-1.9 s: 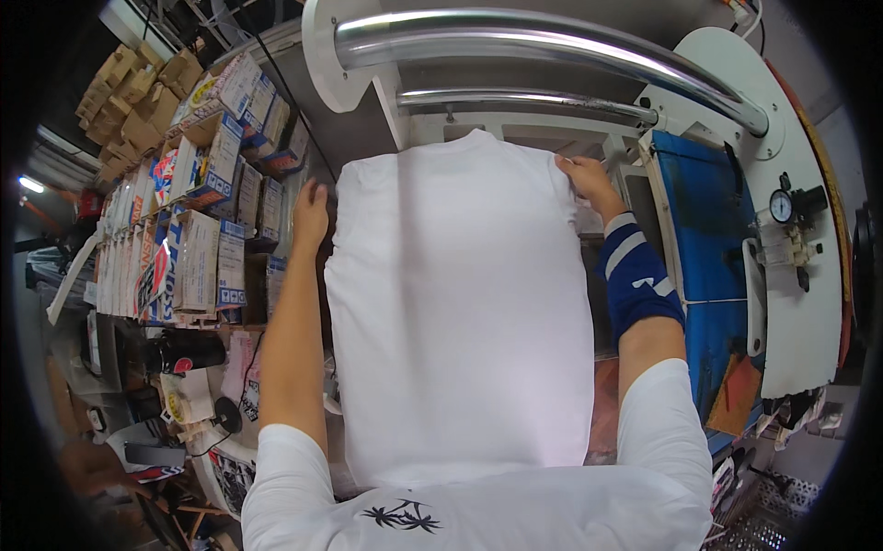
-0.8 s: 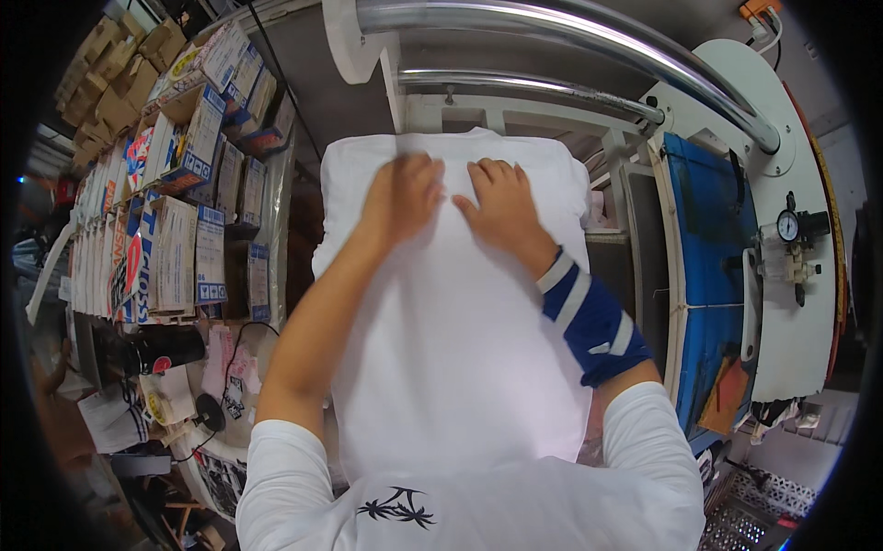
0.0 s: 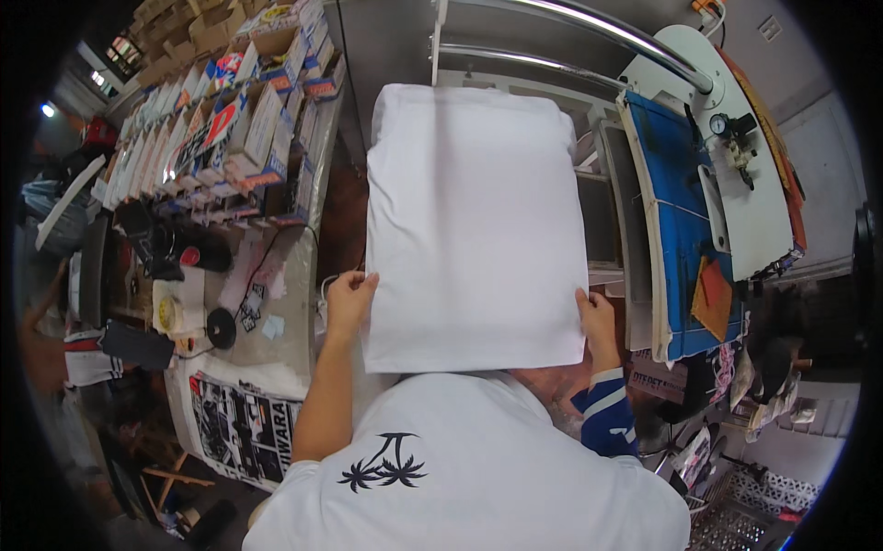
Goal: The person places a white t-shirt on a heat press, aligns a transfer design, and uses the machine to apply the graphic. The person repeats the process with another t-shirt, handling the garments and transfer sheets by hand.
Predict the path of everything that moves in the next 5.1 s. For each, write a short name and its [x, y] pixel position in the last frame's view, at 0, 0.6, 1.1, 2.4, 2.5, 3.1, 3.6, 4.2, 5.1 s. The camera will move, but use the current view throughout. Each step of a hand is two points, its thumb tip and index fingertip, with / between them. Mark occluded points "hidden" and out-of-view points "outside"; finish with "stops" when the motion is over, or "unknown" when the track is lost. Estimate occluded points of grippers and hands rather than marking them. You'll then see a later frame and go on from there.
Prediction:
plain white t-shirt: [475, 225] [468, 235] [474, 232] [470, 223] [472, 223] [472, 229] [473, 229] [477, 233] [471, 204]
left hand: [376, 276]/[368, 277] [367, 308]/[369, 307] [378, 303]/[378, 307] [383, 299]/[371, 290] [381, 303]/[370, 294] [378, 338]/[367, 330] [368, 373]/[366, 368] [425, 335]/[417, 301] [359, 167]/[369, 170]
right hand: [579, 293]/[580, 296] [587, 305]/[583, 309] [589, 308]/[580, 308] [567, 290]/[580, 292] [569, 296]/[577, 295] [573, 345]/[574, 341] [574, 363]/[574, 360] [528, 329]/[545, 300] [550, 184]/[553, 183]

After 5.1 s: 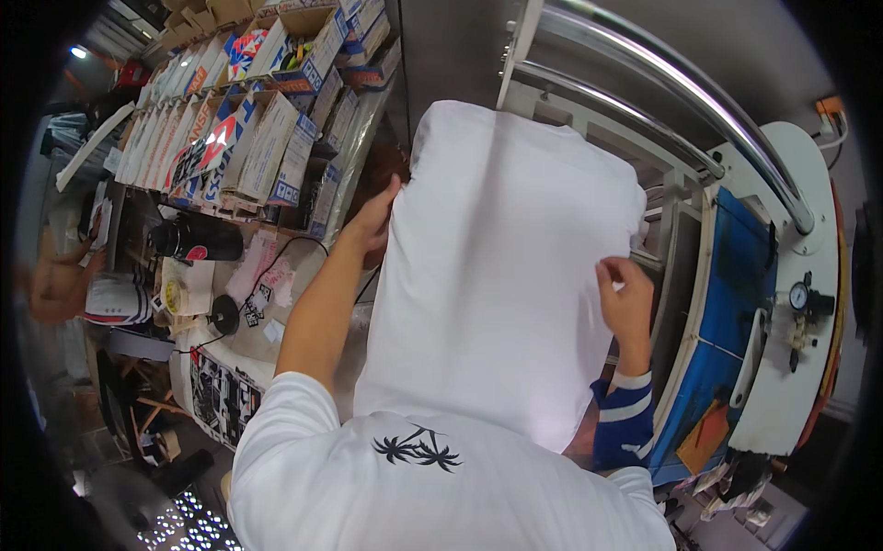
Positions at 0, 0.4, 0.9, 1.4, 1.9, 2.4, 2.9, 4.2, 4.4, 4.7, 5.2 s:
left hand: [393, 183]/[405, 184] [417, 103]/[414, 107] [429, 86]/[418, 91] [395, 177]/[406, 194] [404, 163]/[397, 175] [432, 106]/[426, 106] [518, 171]/[519, 141] [433, 144]/[433, 155] [407, 132]/[402, 143] [399, 162]/[410, 173] [389, 215]/[397, 224]
right hand: [597, 275]/[601, 272] [637, 161]/[637, 162] [644, 159]/[647, 179] [643, 219]/[629, 245] [642, 218]/[640, 225] [640, 188]/[640, 195] [549, 186]/[568, 160] [633, 208]/[628, 207] [642, 204]/[642, 214] [636, 222]/[610, 229] [615, 284]/[604, 293]

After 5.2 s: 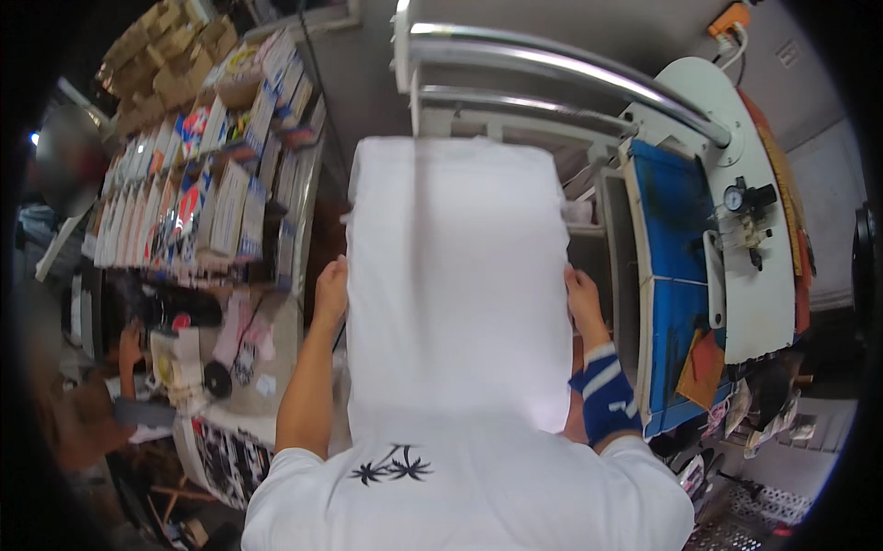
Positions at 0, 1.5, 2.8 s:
plain white t-shirt: [457, 278] [456, 297] [458, 302]
left hand: [345, 256]/[354, 264] [363, 371]/[365, 369] [369, 368]/[361, 363]
right hand: [567, 266]/[561, 278] [578, 362]/[573, 360] [563, 352]/[571, 347]

